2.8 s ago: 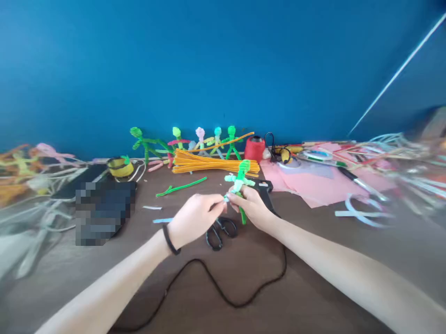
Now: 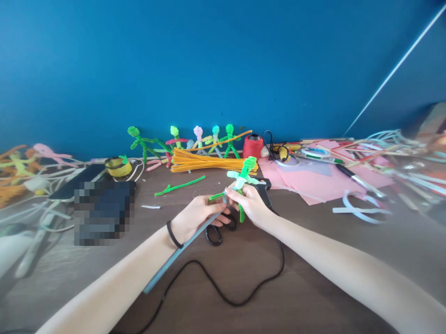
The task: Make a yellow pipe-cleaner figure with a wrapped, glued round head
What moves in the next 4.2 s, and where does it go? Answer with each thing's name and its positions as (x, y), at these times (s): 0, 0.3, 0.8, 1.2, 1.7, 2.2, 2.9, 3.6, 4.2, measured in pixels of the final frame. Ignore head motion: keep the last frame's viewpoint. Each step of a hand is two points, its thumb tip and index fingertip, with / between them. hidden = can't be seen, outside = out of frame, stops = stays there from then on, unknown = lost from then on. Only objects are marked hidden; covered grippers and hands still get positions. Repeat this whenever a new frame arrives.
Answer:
light blue pipe cleaner: (187, 244) (190, 249) (221, 197) (213, 192) (223, 201) (223, 202) (222, 204) (229, 202) (216, 196)
left hand: (230, 205)/(229, 208) (228, 207)/(230, 211) (218, 197)/(219, 207) (210, 193)/(211, 202) (226, 209)/(227, 222) (223, 193)/(225, 206) (223, 199)/(225, 209) (229, 210)/(229, 225) (210, 192)/(210, 203)
right hand: (226, 189)/(230, 197) (228, 188)/(232, 197) (224, 192)/(230, 201) (223, 195)/(227, 200) (227, 188)/(231, 195) (229, 186)/(232, 192) (225, 193)/(229, 202) (227, 189)/(234, 199) (222, 201)/(229, 206)

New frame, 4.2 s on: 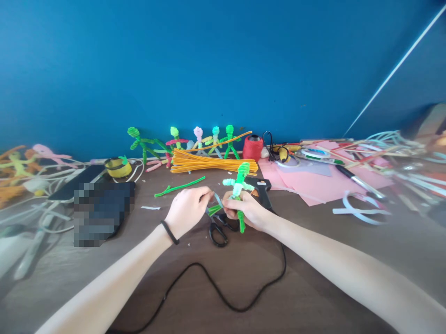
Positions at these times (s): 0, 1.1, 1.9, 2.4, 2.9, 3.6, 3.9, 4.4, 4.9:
light blue pipe cleaner: (217, 198) (223, 200) (165, 229) (226, 203) (218, 199) (224, 200) (221, 201) (225, 198) (166, 218)
left hand: (211, 193)/(210, 205) (217, 200)/(214, 212) (226, 207)/(222, 225) (228, 210)/(228, 224) (214, 195)/(206, 209) (215, 205)/(217, 217) (215, 201)/(213, 213) (220, 203)/(217, 219) (222, 209)/(218, 222)
right hand: (223, 203)/(229, 208) (224, 199)/(229, 204) (227, 193)/(233, 199) (226, 195)/(229, 202) (223, 201)/(228, 204) (225, 192)/(231, 203) (223, 201)/(227, 209) (227, 196)/(230, 206) (225, 198)/(230, 206)

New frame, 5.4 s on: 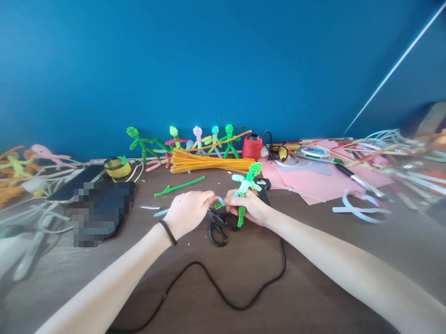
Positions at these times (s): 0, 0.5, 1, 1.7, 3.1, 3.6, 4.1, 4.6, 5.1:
light blue pipe cleaner: (163, 212) (171, 219) (163, 211) (168, 219) (221, 202) (224, 197) (168, 209) (219, 200) (223, 197)
left hand: (215, 197)/(209, 209) (222, 208)/(220, 216) (216, 198)/(214, 208) (215, 202)/(214, 213) (216, 197)/(211, 211) (224, 207)/(224, 222) (216, 202)/(212, 204) (213, 196)/(207, 202) (225, 208)/(226, 211)
right hand: (225, 202)/(230, 209) (226, 195)/(229, 202) (223, 199)/(227, 208) (226, 199)/(229, 206) (225, 200)/(228, 208) (227, 193)/(229, 200) (224, 199)/(227, 207) (224, 202)/(229, 210) (226, 193)/(229, 202)

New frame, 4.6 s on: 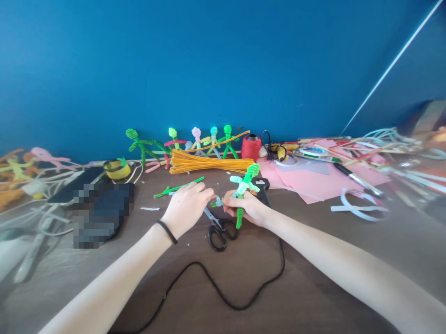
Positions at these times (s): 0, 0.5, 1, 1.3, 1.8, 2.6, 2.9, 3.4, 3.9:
left hand: (212, 196)/(206, 202) (224, 208)/(225, 211) (215, 204)/(212, 210) (215, 196)/(207, 204) (214, 199)/(214, 209) (217, 209)/(216, 214) (217, 206)/(215, 213) (217, 205)/(212, 212) (217, 199)/(208, 201)
right hand: (223, 202)/(228, 210) (225, 194)/(228, 202) (222, 201)/(226, 209) (221, 203)/(227, 213) (222, 199)/(227, 208) (221, 197)/(228, 208) (223, 193)/(228, 206) (225, 192)/(228, 201) (221, 203)/(226, 210)

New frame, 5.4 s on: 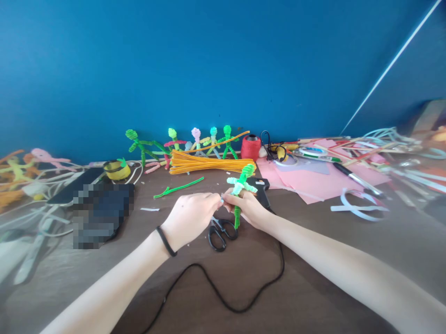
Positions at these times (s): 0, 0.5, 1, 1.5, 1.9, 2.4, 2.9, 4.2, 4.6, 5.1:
green pipe-cleaner figure with pale shirt: (238, 189) (236, 191) (239, 189) (237, 189) (236, 188) (233, 190) (231, 194) (234, 189) (231, 191) (230, 194)
light blue pipe cleaner: (222, 198) (216, 204) (219, 197) (219, 198) (223, 195) (218, 201) (213, 208) (218, 198) (215, 200) (213, 207)
left hand: (218, 203)/(216, 211) (211, 197)/(207, 205) (216, 210)/(216, 209) (216, 209)/(214, 214) (209, 209)/(212, 214) (219, 206)/(214, 208) (214, 195)/(209, 199) (216, 211)/(213, 219) (217, 214)/(214, 219) (212, 195)/(208, 204)
right hand: (223, 197)/(227, 205) (222, 200)/(228, 208) (225, 192)/(228, 199) (223, 193)/(229, 205) (227, 188)/(227, 199) (224, 193)/(228, 204) (220, 202)/(225, 211) (225, 188)/(225, 198) (222, 192)/(227, 204) (218, 201)/(224, 212)

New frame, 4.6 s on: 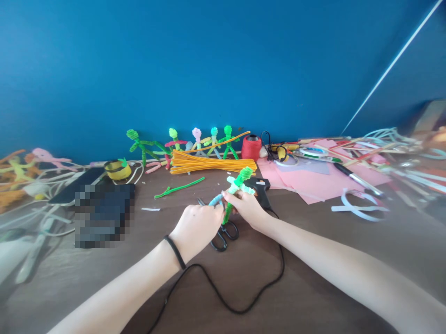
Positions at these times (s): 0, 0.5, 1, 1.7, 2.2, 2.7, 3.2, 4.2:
left hand: (218, 214)/(215, 219) (213, 195)/(209, 205) (215, 198)/(213, 209) (226, 209)/(224, 225) (222, 212)/(221, 226) (218, 200)/(218, 211) (217, 198)/(216, 207) (214, 196)/(216, 196)
right hand: (223, 192)/(228, 204) (219, 202)/(225, 213) (223, 199)/(224, 209) (224, 191)/(227, 201) (221, 197)/(227, 208) (220, 200)/(227, 210) (221, 199)/(225, 212) (220, 199)/(222, 211)

